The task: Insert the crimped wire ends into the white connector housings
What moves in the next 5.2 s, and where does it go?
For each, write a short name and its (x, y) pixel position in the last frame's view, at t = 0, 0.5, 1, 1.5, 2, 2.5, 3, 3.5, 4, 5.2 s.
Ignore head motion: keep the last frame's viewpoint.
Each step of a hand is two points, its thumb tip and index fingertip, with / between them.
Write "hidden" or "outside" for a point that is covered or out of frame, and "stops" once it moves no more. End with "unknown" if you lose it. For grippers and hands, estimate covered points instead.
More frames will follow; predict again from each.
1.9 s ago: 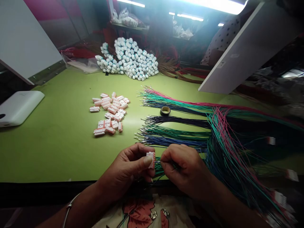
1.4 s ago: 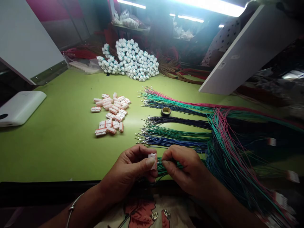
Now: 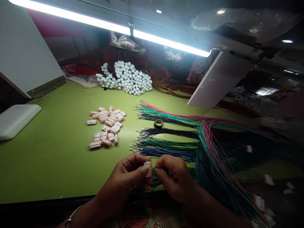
white and orange connector housing: (148, 169) (149, 170) (149, 161) (145, 153) (145, 153) (144, 153) (145, 154) (145, 154) stops
blue crimped wire: (153, 168) (155, 169) (158, 158) hidden hidden hidden hidden hidden hidden hidden
black crimped wire: hidden hidden hidden hidden (165, 123) (167, 121) (176, 129) (156, 138) (153, 151) (152, 153)
left hand: (150, 166)/(150, 166) (153, 167)/(152, 166) (152, 159)/(151, 157) (149, 151)/(148, 149) (148, 150)/(147, 149) (147, 150)/(146, 149) (147, 152)/(146, 150) (147, 153)/(148, 150) (149, 153)/(150, 150) (149, 154)/(150, 152)
right hand: (157, 171)/(159, 178) (157, 171)/(159, 178) (164, 161)/(165, 166) (171, 128)/(169, 128) (172, 126)/(171, 128) (173, 123)/(170, 122) (182, 129)/(181, 132) (161, 138)/(161, 141) (159, 152)/(158, 155) (156, 153)/(160, 159)

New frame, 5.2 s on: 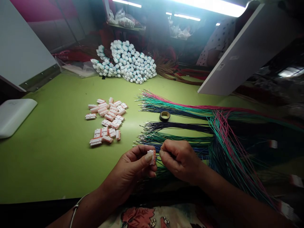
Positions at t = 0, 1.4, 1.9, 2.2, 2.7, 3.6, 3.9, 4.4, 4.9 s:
white and orange connector housing: (152, 157) (153, 159) (152, 156) (156, 150) (151, 133) (150, 136) (152, 138) (154, 140) (154, 140)
black crimped wire: (158, 153) (158, 155) (156, 153) (161, 147) hidden hidden hidden hidden hidden
dark navy crimped wire: hidden hidden hidden hidden (175, 108) (158, 115) (160, 132) (161, 134) (160, 135)
left hand: (154, 156)/(155, 151) (156, 157)/(155, 154) (156, 154)/(156, 152) (160, 147)/(158, 143) (156, 132)/(153, 129) (153, 134)/(153, 131) (154, 135)/(155, 132) (155, 138)/(156, 134) (155, 138)/(157, 135)
right hand: (162, 153)/(167, 161) (159, 157)/(161, 163) (158, 155)/(162, 161) (163, 149)/(168, 156) (177, 110)/(177, 111) (164, 115)/(164, 117) (166, 134)/(167, 138) (165, 135)/(167, 139) (164, 135)/(170, 142)

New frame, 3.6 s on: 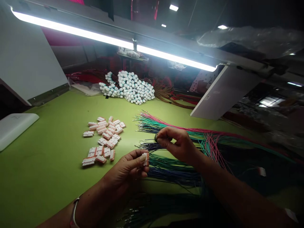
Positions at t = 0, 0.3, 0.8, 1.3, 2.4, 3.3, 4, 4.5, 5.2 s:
white and orange connector housing: (145, 159) (147, 161) (148, 163) (149, 164) (150, 167) (150, 168) (150, 170) (148, 162) (146, 161)
dark navy crimped wire: (154, 140) (155, 156) (155, 158) (155, 159) (155, 160) (154, 164) (155, 165) hidden hidden
left hand: (148, 157)/(148, 154) (149, 159)/(150, 156) (150, 162)/(151, 158) (150, 162)/(151, 158) (152, 164)/(153, 162) (152, 165)/(153, 163) (153, 166)/(153, 164) (149, 160)/(150, 157) (149, 158)/(148, 156)
right hand: (159, 140)/(159, 142) (160, 159)/(160, 162) (160, 159)/(161, 164) (158, 159)/(164, 167) (158, 162)/(160, 169) (157, 165)/(159, 172) (157, 167)/(159, 173) (160, 152)/(160, 155) (171, 131)/(171, 128)

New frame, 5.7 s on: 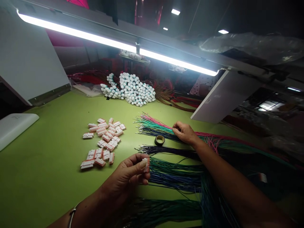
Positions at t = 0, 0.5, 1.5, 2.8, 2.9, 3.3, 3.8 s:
white and orange connector housing: (146, 165) (146, 165) (147, 166) (150, 170) (149, 171) (149, 170) (146, 166)
teal crimped wire: (171, 129) (160, 123) (156, 156) (154, 163) (155, 163) (154, 163) (152, 156)
left hand: (149, 161)/(149, 159) (149, 161)/(149, 159) (149, 164)/(150, 160) (153, 169)/(153, 166) (153, 168)/(153, 165) (152, 167)/(152, 165) (150, 164)/(149, 160)
right hand: (174, 129)/(174, 131) (164, 121)/(165, 125) (161, 156)/(163, 161) (158, 165)/(160, 171) (159, 165)/(160, 170) (156, 165)/(158, 170) (155, 154)/(156, 157)

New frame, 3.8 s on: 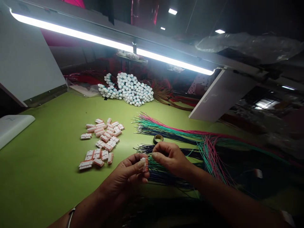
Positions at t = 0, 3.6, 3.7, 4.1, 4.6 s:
pink crimped wire: hidden (156, 111) (154, 117) (153, 151) (153, 158)
right hand: (153, 153)/(155, 155) (162, 112)/(161, 117) (160, 119)/(160, 124) (158, 152)/(159, 155) (158, 159)/(159, 163)

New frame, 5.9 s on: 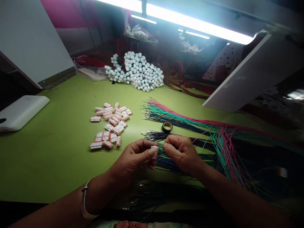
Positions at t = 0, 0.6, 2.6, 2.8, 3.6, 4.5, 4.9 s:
white and orange connector housing: (96, 146) (96, 146) (96, 146) (96, 146) hidden hidden (139, 178)
green crimped wire: hidden hidden hidden hidden (179, 187) (166, 195) (158, 192)
left hand: (158, 150)/(157, 148) (159, 152)/(158, 151) (145, 139)/(147, 134) (145, 139)/(147, 134) (112, 140)/(116, 133) (111, 160)/(112, 146) (143, 189)/(146, 173)

